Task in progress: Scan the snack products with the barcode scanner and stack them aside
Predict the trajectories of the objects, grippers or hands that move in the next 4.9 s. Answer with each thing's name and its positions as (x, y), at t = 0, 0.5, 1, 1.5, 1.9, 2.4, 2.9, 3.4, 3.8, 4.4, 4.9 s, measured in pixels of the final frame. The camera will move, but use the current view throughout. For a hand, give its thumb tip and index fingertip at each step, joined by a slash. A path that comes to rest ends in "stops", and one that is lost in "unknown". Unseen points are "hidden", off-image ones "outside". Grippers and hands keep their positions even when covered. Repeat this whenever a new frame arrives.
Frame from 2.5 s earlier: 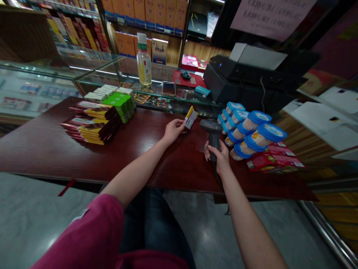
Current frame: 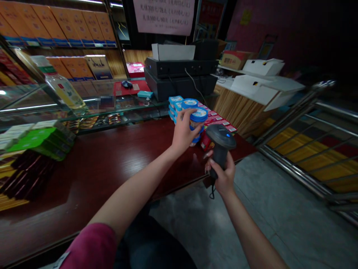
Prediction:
black barcode scanner: (220, 147) (162, 139) (118, 138) (119, 140) (118, 142) (119, 142) (116, 143) (139, 134) (206, 150) (219, 153) (149, 138)
round snack cup with blue lid: (198, 118) (127, 128) (97, 134) (100, 135) (95, 143) (80, 140) (73, 132) (76, 133) stops
round snack cup with blue lid: (196, 132) (196, 132) (196, 132) (196, 132) (196, 132) (196, 132) (196, 132) (196, 132) (196, 132) (192, 128) (118, 132)
left hand: (202, 122)/(197, 109) (121, 125)/(127, 126) (91, 129)/(94, 128) (96, 131)/(95, 127) (103, 147)/(92, 140) (83, 144)/(84, 137) (84, 137)/(83, 125) (96, 141)/(95, 126) (168, 145)/(172, 131) (194, 132)/(189, 122) (116, 132)/(119, 132)
right hand: (209, 158)/(214, 153) (159, 152)/(161, 147) (117, 149)/(120, 147) (116, 151)/(119, 149) (116, 152)/(119, 149) (117, 152)/(120, 148) (114, 152)/(118, 150) (133, 146)/(138, 142) (195, 163)/(199, 154) (209, 164)/(213, 160) (148, 147)/(149, 146)

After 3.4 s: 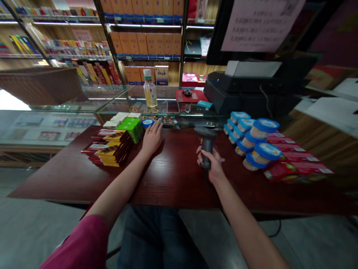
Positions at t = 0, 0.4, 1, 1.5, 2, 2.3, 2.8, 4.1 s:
black barcode scanner: (207, 142) (295, 185) (312, 195) (218, 149) (185, 138) stops
round snack cup with blue lid: (265, 155) (265, 155) (263, 150) (182, 134) (167, 128) (168, 129) (148, 116) (149, 118)
left hand: (162, 136)/(164, 124) (230, 161)/(238, 148) (266, 157)/(260, 143) (180, 133)/(181, 133) (166, 127)/(166, 125) (167, 129)/(167, 125) (151, 122)/(146, 115) (153, 125)/(149, 113)
right hand: (201, 152)/(203, 148) (275, 195)/(279, 186) (293, 203)/(296, 200) (217, 157)/(214, 156) (181, 146)/(184, 146) stops

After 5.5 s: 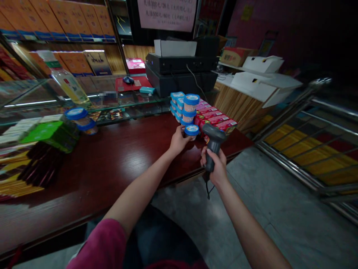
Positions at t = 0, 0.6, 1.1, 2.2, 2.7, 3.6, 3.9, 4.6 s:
black barcode scanner: (214, 142) (132, 131) (122, 131) (129, 128) (136, 124) (201, 134) (182, 132) (130, 138)
round snack cup with blue lid: (191, 132) (108, 128) (108, 127) (58, 103) (68, 105) stops
round snack cup with blue lid: (191, 103) (191, 103) (191, 103) (191, 103) (191, 103) (189, 102) (158, 111) (115, 130)
left hand: (193, 137)/(186, 127) (107, 127)/(105, 126) (104, 127)/(103, 125) (68, 107)/(43, 98) (77, 110)/(48, 98) (194, 106)/(186, 101) (156, 110)/(158, 114) (109, 127)/(119, 131)
right hand: (206, 149)/(207, 145) (131, 137)/(133, 137) (119, 139)/(122, 138) (127, 134)/(129, 134) (136, 130)/(136, 130) (189, 142)/(191, 136) (176, 143)/(175, 139) (127, 148)/(131, 145)

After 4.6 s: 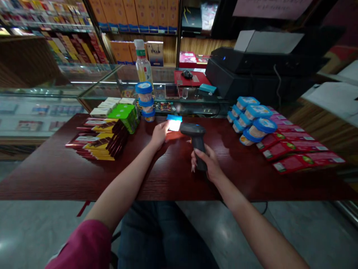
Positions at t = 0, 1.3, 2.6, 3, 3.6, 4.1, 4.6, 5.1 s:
black barcode scanner: (196, 138) (201, 139) (279, 162) (198, 141) (194, 143) (200, 145) (200, 144) (257, 150)
round snack cup with blue lid: (174, 123) (146, 123) stops
round snack cup with blue lid: (262, 129) (262, 129) hidden (167, 124) (170, 124) (159, 115) (142, 114) (143, 113)
left hand: (172, 120)/(175, 125) (147, 128)/(150, 121) unknown
right hand: (195, 149)/(193, 145) (197, 151)/(199, 150) (266, 167)/(262, 166) (202, 149)/(198, 150) (193, 156)/(193, 153) (198, 155)/(198, 155) (199, 155)/(199, 158) (242, 161)/(244, 155)

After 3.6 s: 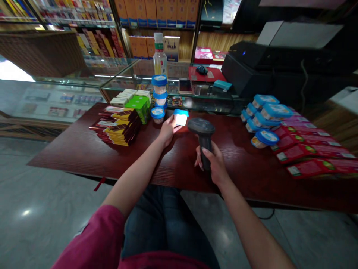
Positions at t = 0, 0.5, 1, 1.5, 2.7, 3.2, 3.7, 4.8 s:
black barcode scanner: (204, 135) (210, 138) (209, 137) (270, 148) (233, 141) (204, 134) (203, 135) (200, 135)
round snack cup with blue lid: (181, 117) (171, 107) (155, 105) stops
round snack cup with blue lid: (265, 139) (265, 139) (265, 139) hidden (185, 119) (182, 120) (182, 119) (154, 92)
left hand: (179, 117)/(180, 115) (172, 113)/(164, 101) (156, 111)/(150, 100) (186, 124)/(185, 111) (180, 114)/(185, 117) (179, 117)/(183, 120) (179, 116)/(181, 115) (157, 96)/(149, 85)
right hand: (202, 147)/(201, 145) (207, 147)/(206, 148) (208, 147)/(207, 151) (251, 157)/(255, 153) (246, 145)/(224, 144) (208, 139)/(202, 146) (206, 141)/(200, 146) (204, 139)/(197, 143)

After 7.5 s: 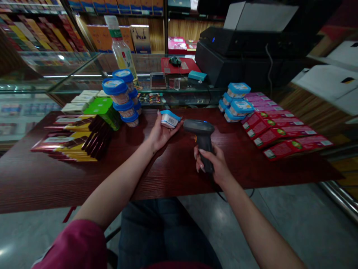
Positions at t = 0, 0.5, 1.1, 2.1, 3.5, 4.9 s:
black barcode scanner: (202, 137) (201, 137) (200, 140) (232, 135) (197, 130) (192, 135)
rectangular light-blue snack tub: (170, 119) (170, 120) (150, 136) (123, 131) (123, 131) hidden
rectangular light-blue snack tub: (242, 108) (242, 108) (242, 108) (242, 108) (159, 118) (128, 119)
left hand: (162, 108)/(174, 115) (162, 113)/(172, 113) (154, 142)/(152, 132) (163, 140)/(166, 122) (152, 111)/(161, 113) (140, 125)/(123, 120)
right hand: (199, 149)/(199, 149) (196, 151)/(198, 149) (195, 152)/(198, 149) (224, 148)/(225, 142) (192, 145)/(193, 137) (183, 149)/(187, 143)

